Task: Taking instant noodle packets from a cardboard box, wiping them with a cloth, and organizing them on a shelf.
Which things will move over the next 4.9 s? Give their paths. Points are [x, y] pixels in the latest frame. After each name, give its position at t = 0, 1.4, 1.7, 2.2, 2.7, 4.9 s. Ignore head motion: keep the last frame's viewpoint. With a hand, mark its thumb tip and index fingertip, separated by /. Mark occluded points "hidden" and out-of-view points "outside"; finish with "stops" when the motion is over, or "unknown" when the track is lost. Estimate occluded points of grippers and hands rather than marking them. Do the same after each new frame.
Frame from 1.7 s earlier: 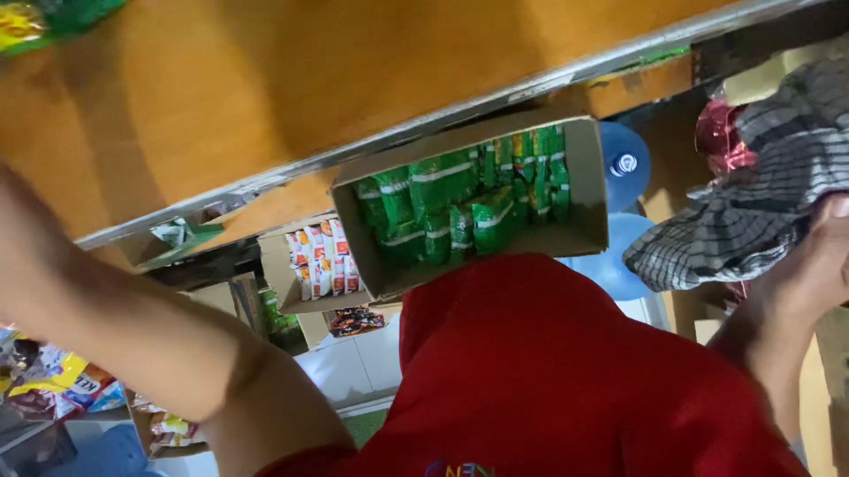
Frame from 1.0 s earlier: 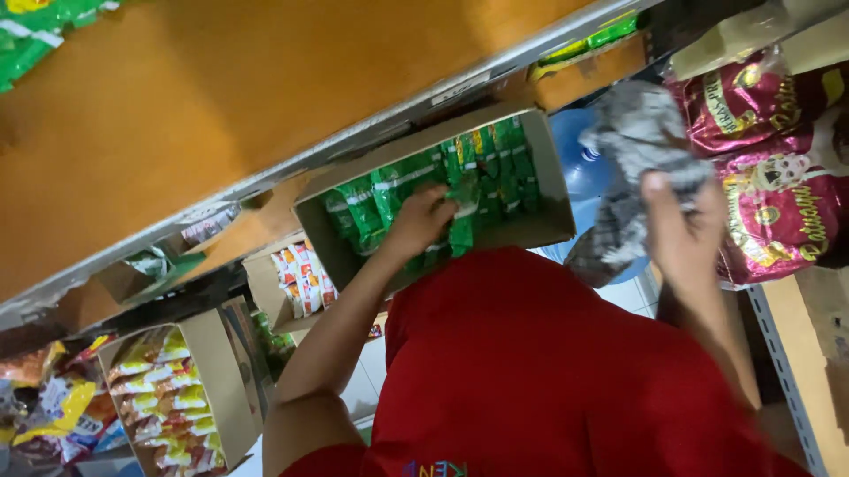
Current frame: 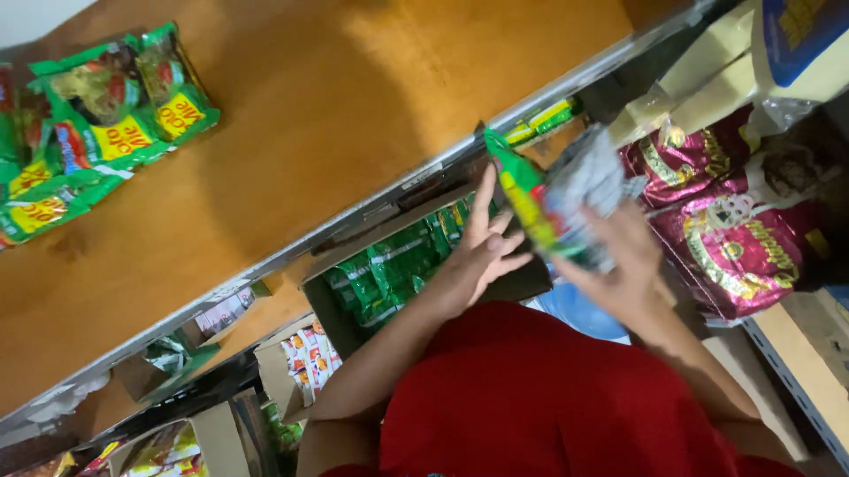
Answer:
checkered cloth: [586, 192] [646, 204] [633, 216] [550, 218] [463, 238] hidden
green noodle packet: hidden [429, 272] [429, 272] [441, 273] [509, 191] [29, 293]
right hand: [556, 252]/[582, 214] [696, 190]/[676, 192] [675, 207]/[666, 187] [556, 236]/[553, 207] [482, 289]/[452, 251] unknown

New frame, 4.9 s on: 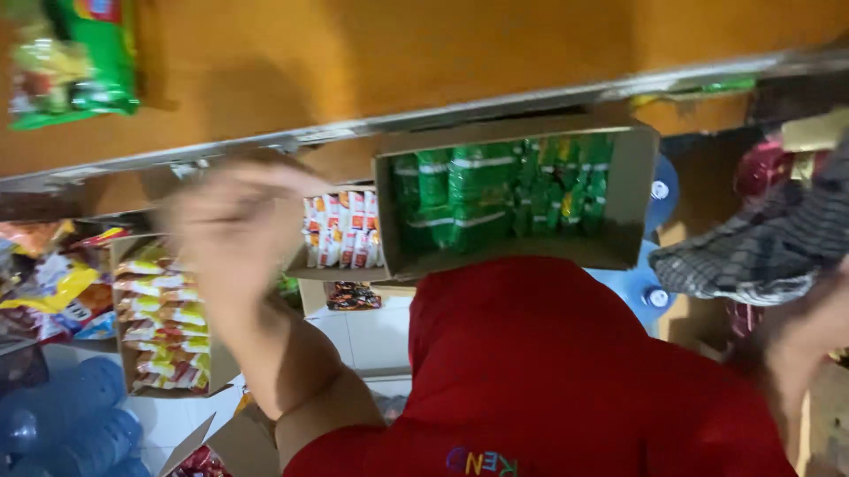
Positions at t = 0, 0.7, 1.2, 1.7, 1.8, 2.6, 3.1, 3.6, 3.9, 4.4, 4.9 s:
checkered cloth: hidden [671, 210] [708, 208] [646, 259] [604, 263] [769, 217] [788, 204] [788, 238] [735, 223] [696, 173] [728, 225]
green noodle packet: [480, 223] [537, 199] [619, 209] [693, 176] [686, 198] [265, 91] [200, 64] [232, 40] stops
green noodle packet: hidden hidden hidden hidden hidden [488, 253] [488, 253] [492, 226] [510, 210] [597, 210] [649, 194]
left hand: [295, 187]/[287, 207] [512, 202]/[493, 182] [561, 215]/[537, 194] [607, 253]/[618, 167] [587, 265]/[603, 175] [262, 103]/[211, 75] [270, 102]/[207, 58] [487, 236]/[453, 242] [498, 224]/[486, 210] [566, 223]/[562, 204] [617, 247]/[613, 167]

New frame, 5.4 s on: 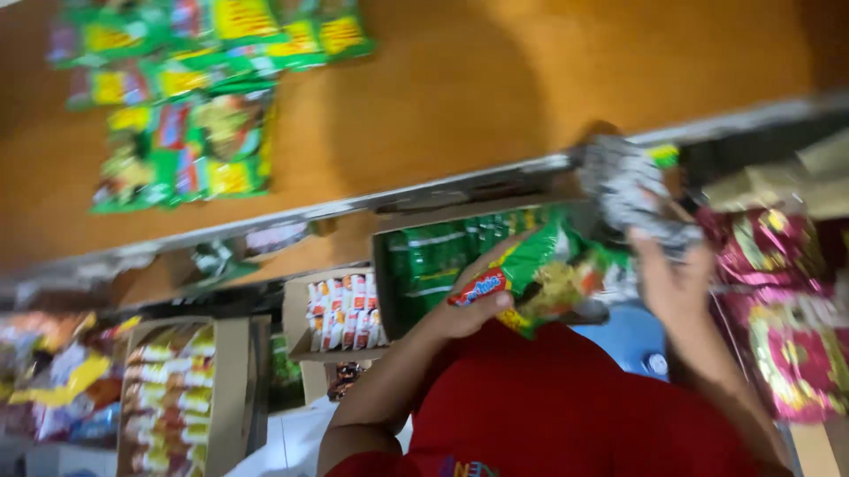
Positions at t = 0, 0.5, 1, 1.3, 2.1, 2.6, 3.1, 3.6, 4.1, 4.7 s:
checkered cloth: [630, 192] [659, 207] [683, 220] [663, 221] [495, 230] [627, 258] [553, 232] [694, 207] [698, 229] [713, 239]
green noodle packet: [537, 278] [120, 152] [110, 133] stops
green noodle packet: hidden hidden [416, 225] [416, 225] [537, 194] [570, 225] [501, 248] [319, 147] [308, 141] [304, 118]
left hand: [509, 297]/[521, 229] [83, 167]/[23, 172] [32, 169]/[13, 174] [401, 232]/[389, 231] [495, 244]/[477, 217] [532, 240]/[511, 201] [537, 293]/[526, 197] [319, 167]/[262, 137] [365, 175]/[271, 136] [430, 213]/[410, 210]

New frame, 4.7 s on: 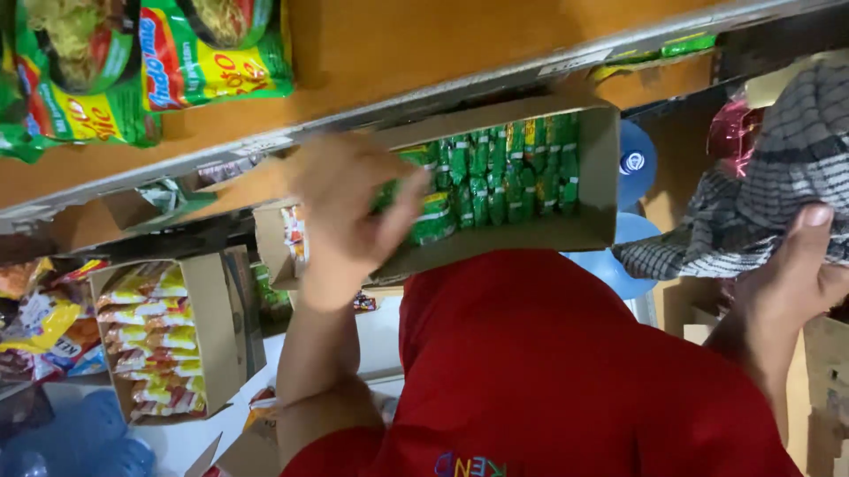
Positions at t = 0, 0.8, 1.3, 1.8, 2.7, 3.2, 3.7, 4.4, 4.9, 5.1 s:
checkered cloth: [769, 186] [686, 166] [488, 186] [638, 228] [658, 179] [740, 146] [778, 149] [650, 176] [550, 110] [521, 153]
green noodle packet: [414, 162] [413, 166] [537, 135] [581, 183] [535, 197] outside hidden hidden hidden hidden
green noodle packet: [431, 216] [431, 216] [431, 216] [431, 216] [431, 216] [431, 216] [431, 216] [444, 208] [522, 179] [562, 93]
left hand: [417, 161]/[392, 157] [403, 166]/[380, 149] [468, 187]/[466, 167] [548, 175]/[545, 138] [501, 210]/[486, 164] outside [104, 16]/outside [434, 217]/[428, 200] [525, 162]/[529, 137] [473, 113]/[527, 114]
right hand: [817, 206]/[812, 168] [694, 195]/[684, 184] [511, 236]/[509, 190] [625, 197]/[629, 152] [632, 188]/[648, 168] [723, 167]/[724, 157] [772, 177]/[789, 160] [624, 202]/[629, 179] [546, 167]/[559, 111] [523, 201]/[510, 177]

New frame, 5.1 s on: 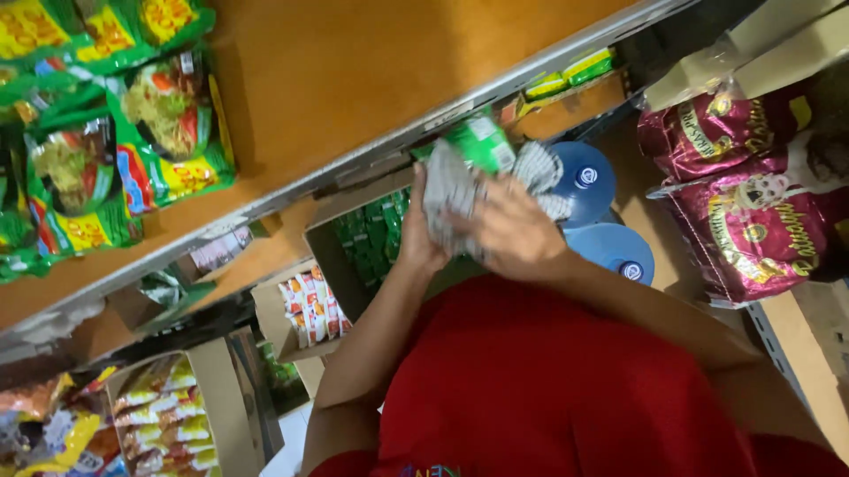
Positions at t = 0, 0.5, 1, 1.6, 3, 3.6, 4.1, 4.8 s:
checkered cloth: [462, 196] [578, 231] [510, 213] [560, 191] [605, 171] [614, 186] [463, 179] [548, 221]
green noodle packet: [480, 143] [537, 211] [498, 254] [444, 217] [81, 182] stops
green noodle packet: hidden hidden hidden hidden hidden [423, 204] [445, 230] [487, 181]
left hand: [417, 170]/[465, 163] [516, 205]/[520, 182] [505, 274]/[497, 200] [396, 238]/[411, 189] [429, 216]/[420, 205] [425, 195]/[421, 191] [447, 229]/[454, 230] [498, 278]/[469, 167]
right hand: [475, 235]/[454, 218] [549, 229]/[560, 184] [511, 280]/[484, 235] [576, 227]/[575, 169] [619, 206]/[626, 152] [621, 218]/[632, 171] [481, 237]/[462, 175] [539, 232]/[531, 207]

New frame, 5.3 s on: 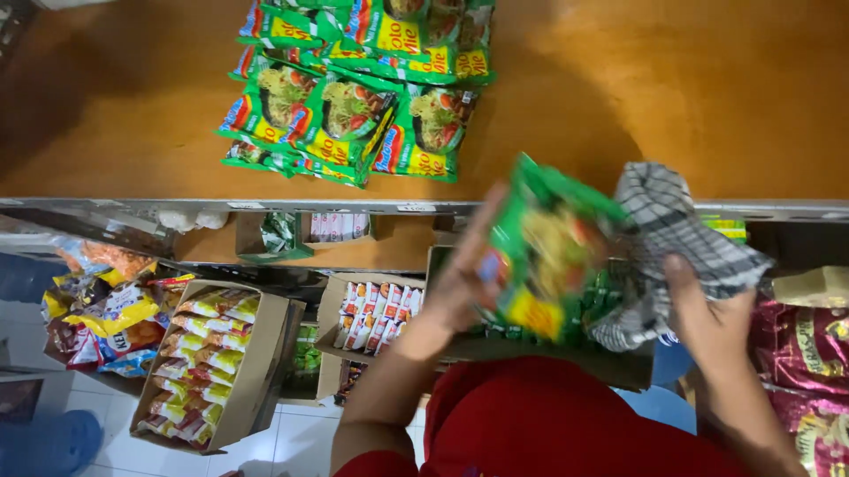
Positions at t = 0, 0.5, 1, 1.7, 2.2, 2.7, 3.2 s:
checkered cloth: [670, 245] [746, 279] [785, 303] [643, 313] [635, 283] [658, 284] [586, 337]
green noodle packet: [547, 252] [423, 103] [431, 110] stops
green noodle packet: hidden hidden hidden [505, 263] [532, 268] [584, 287] [631, 267]
left hand: [497, 297]/[503, 191] [406, 120]/[402, 59] [442, 154]/[432, 116] [503, 268]/[494, 262] [506, 270]/[496, 270] [533, 276]/[519, 274] [569, 336]/[588, 256]
right hand: [674, 258]/[669, 247] [761, 289]/[768, 263] [799, 320]/[824, 296] [637, 323]/[636, 306] [623, 307]/[633, 288] [618, 298]/[645, 251] [596, 351]/[607, 313]

